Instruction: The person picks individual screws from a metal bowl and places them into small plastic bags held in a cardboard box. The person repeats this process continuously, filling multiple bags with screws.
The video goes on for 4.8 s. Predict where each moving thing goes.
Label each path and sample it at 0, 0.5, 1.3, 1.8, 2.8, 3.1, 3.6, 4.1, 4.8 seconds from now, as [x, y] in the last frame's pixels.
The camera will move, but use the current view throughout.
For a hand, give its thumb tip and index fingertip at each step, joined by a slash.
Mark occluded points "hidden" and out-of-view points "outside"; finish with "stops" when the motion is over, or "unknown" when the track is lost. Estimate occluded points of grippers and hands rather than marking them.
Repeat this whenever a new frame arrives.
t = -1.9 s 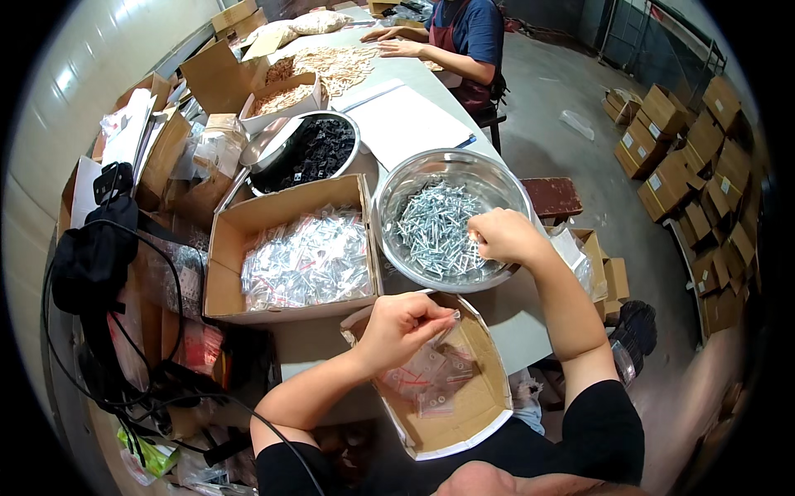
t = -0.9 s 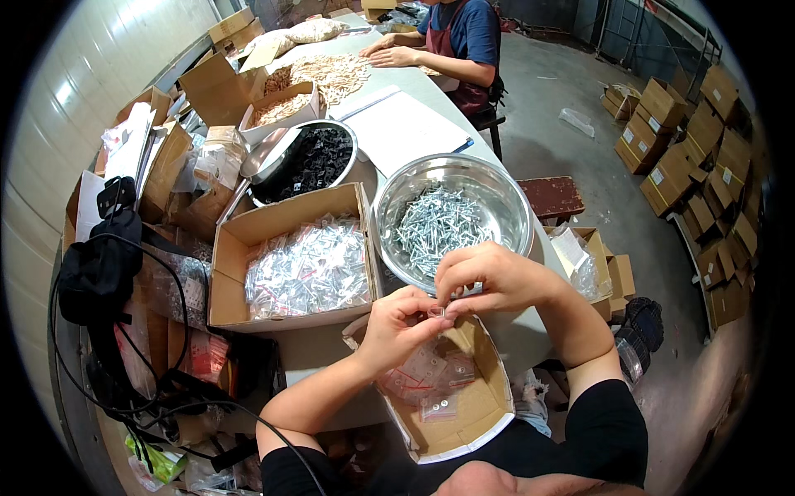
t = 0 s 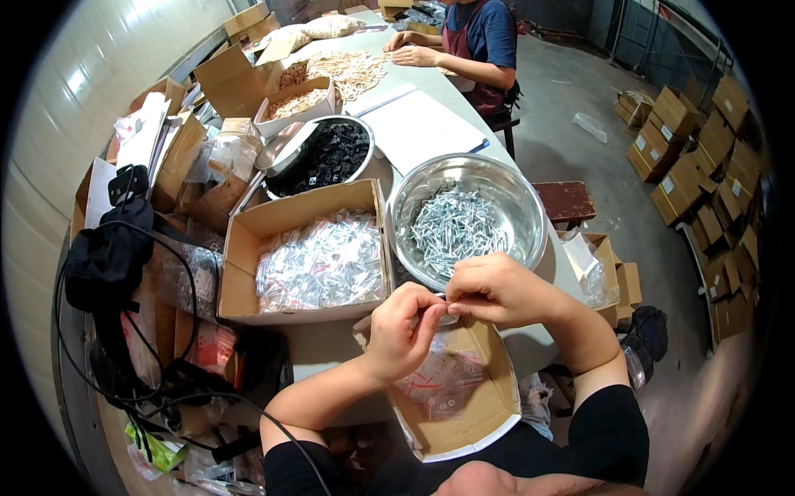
small clear zip bag: [443, 317] [429, 303] hidden hidden hidden hidden hidden hidden hidden
small clear zip bag: hidden hidden [447, 357] [462, 348] [454, 346] [451, 341] [450, 337] [452, 336] [453, 326]
pinch of silver screws: hidden hidden hidden [473, 246] [473, 246] [471, 245] [465, 262] [461, 280] [465, 292]
left hand: [442, 304]/[438, 305] [406, 286]/[406, 294] [439, 359]/[455, 348] [459, 345]/[464, 339] [457, 329]/[452, 323] [451, 318]/[451, 311] [449, 320]/[443, 316] [446, 324]/[440, 323] [455, 319]/[459, 311]
right hand: [455, 312]/[456, 299] [456, 303]/[463, 293] [483, 253]/[472, 234] [482, 252]/[477, 242] [479, 246]/[472, 243] [478, 245]/[471, 242] [474, 263]/[463, 255] [470, 280]/[457, 273] [475, 287]/[462, 278]

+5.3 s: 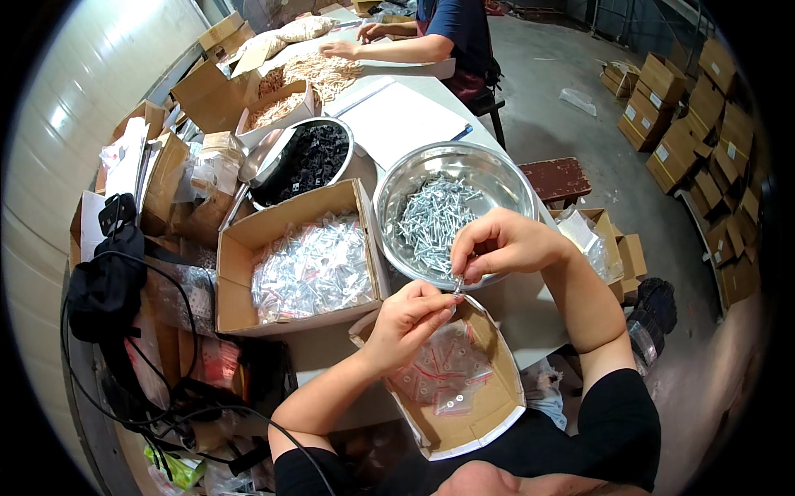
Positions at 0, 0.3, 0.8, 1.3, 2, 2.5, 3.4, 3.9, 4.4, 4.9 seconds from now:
small clear zip bag: [448, 321] [450, 333] [453, 333] [453, 326] [445, 328] [439, 330] [440, 311] [425, 302] hidden hidden
small clear zip bag: hidden hidden hidden hidden hidden hidden hidden hidden [452, 349] [467, 343]
pinch of silver screws: [458, 285] [458, 294] [456, 292] [452, 310] [435, 320] hidden hidden hidden hidden hidden
left hand: [453, 313]/[456, 305] [448, 322]/[444, 320] [449, 329]/[442, 319] [461, 328]/[456, 312] [463, 335]/[464, 309] [421, 324]/[455, 297] [430, 295]/[432, 297] [404, 295]/[402, 302] [453, 359]/[441, 342] [459, 342]/[465, 328]
right hand: [467, 281]/[455, 273] [469, 286]/[455, 280] [468, 285]/[453, 277] [468, 304]/[454, 300] [451, 326]/[438, 313] [438, 327]/[437, 315] [441, 296]/[443, 286] [456, 297]/[458, 287] [475, 264]/[463, 233] [480, 227]/[468, 225]

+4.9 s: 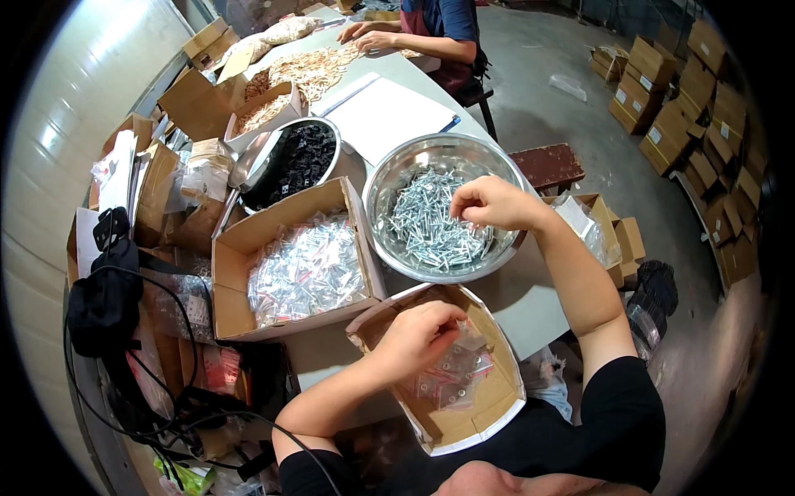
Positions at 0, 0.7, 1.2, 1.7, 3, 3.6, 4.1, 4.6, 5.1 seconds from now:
small clear zip bag: [465, 336] [452, 327] [455, 323] [449, 327] [452, 328] [450, 325] [453, 326] [450, 326] [450, 333]
pinch of silver screws: [457, 221] [459, 237] [458, 226] [464, 237] [464, 234] [465, 246] [460, 255] [435, 308] [426, 321]
left hand: [457, 336]/[462, 321] [448, 310]/[451, 306] [450, 311]/[458, 299] [442, 310]/[444, 310] [439, 319]/[443, 317] [444, 310]/[444, 308] [451, 316]/[450, 313] [460, 327]/[458, 312] [460, 334]/[457, 312]
right hand: [471, 218]/[459, 217] [472, 243]/[465, 237] [468, 227]/[457, 227] [472, 240]/[464, 231] [475, 236]/[472, 233] [474, 247]/[470, 245] [470, 253]/[461, 252] [458, 303]/[447, 297] [446, 327]/[430, 317]

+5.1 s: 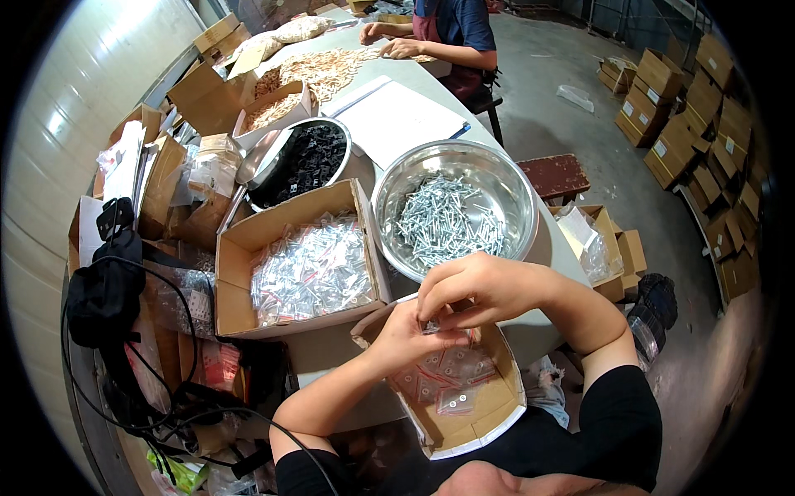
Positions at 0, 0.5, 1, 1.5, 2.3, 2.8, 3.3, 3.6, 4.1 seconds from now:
small clear zip bag: hidden hidden hidden hidden [460, 341] [458, 337] [446, 330] [454, 335] [453, 335]
left hand: [464, 340]/[461, 318] [440, 314]/[431, 296] [429, 320]/[423, 321] [442, 343]/[432, 328] [454, 335]/[454, 327] [454, 342]/[452, 321] [443, 322]/[460, 311] [445, 330]/[450, 322] [448, 330]/[451, 321]
right hand: [451, 332]/[435, 322] [455, 317]/[457, 302] [454, 324]/[456, 316] [472, 254]/[463, 226] [475, 244]/[465, 243] stops

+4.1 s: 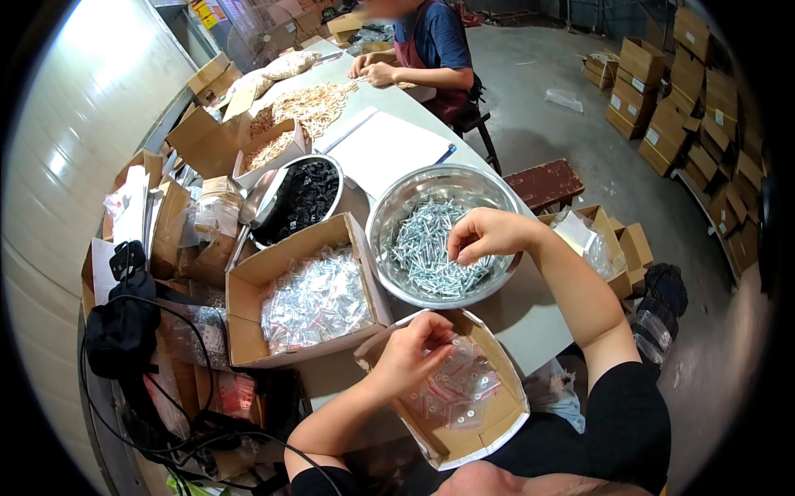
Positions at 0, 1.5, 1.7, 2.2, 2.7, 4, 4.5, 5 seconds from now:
small clear zip bag: [453, 351] [449, 348] [452, 349] [456, 348] [452, 348] [438, 341] [417, 331] hidden
pinch of silver screws: [453, 262] [449, 271] [446, 279] [442, 328] [439, 335] hidden hidden hidden
left hand: [449, 346]/[451, 337] [445, 340]/[443, 342] [452, 335]/[452, 334] [456, 346]/[447, 339] [464, 355]/[462, 340] [425, 324]/[422, 322] [386, 325]/[386, 325] [451, 395]/[468, 368]
right hand: [463, 264]/[455, 261] [455, 272]/[448, 267] [452, 281]/[444, 276] [452, 324]/[441, 319] [450, 325]/[438, 320] [439, 324]/[436, 314] [443, 322]/[446, 311] [458, 284]/[449, 262]

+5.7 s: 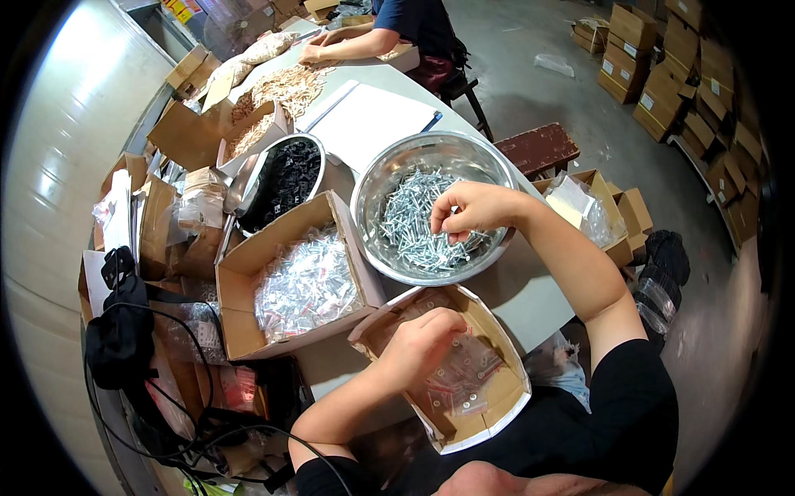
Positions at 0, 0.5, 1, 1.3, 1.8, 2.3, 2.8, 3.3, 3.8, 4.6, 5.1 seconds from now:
small clear zip bag: [462, 343] [457, 336] [453, 331] [450, 333] [453, 331] [442, 323] [441, 324] [439, 328] [441, 335] [437, 332] hidden
pinch of silver screws: [439, 234] [441, 246] [447, 253] [438, 247] [433, 241] [424, 283] [424, 318] [422, 323] hidden hidden hidden
left hand: [453, 338]/[463, 326] [448, 323]/[445, 321] [444, 311]/[446, 311] [438, 314]/[432, 319] [447, 319]/[445, 318] [449, 321]/[446, 322] [454, 328]/[451, 305] [455, 331]/[453, 300] [446, 335]/[449, 302] [414, 311]/[411, 315] [437, 339]/[453, 325]
right hand: [449, 230]/[439, 234] [453, 244]/[443, 242] [457, 254]/[449, 249] [446, 247]/[438, 242] [442, 239]/[436, 236] [437, 275]/[425, 272] [443, 311]/[427, 307] [443, 326]/[421, 320] [442, 330]/[430, 324] [433, 316]/[437, 307] [446, 260]/[429, 237]

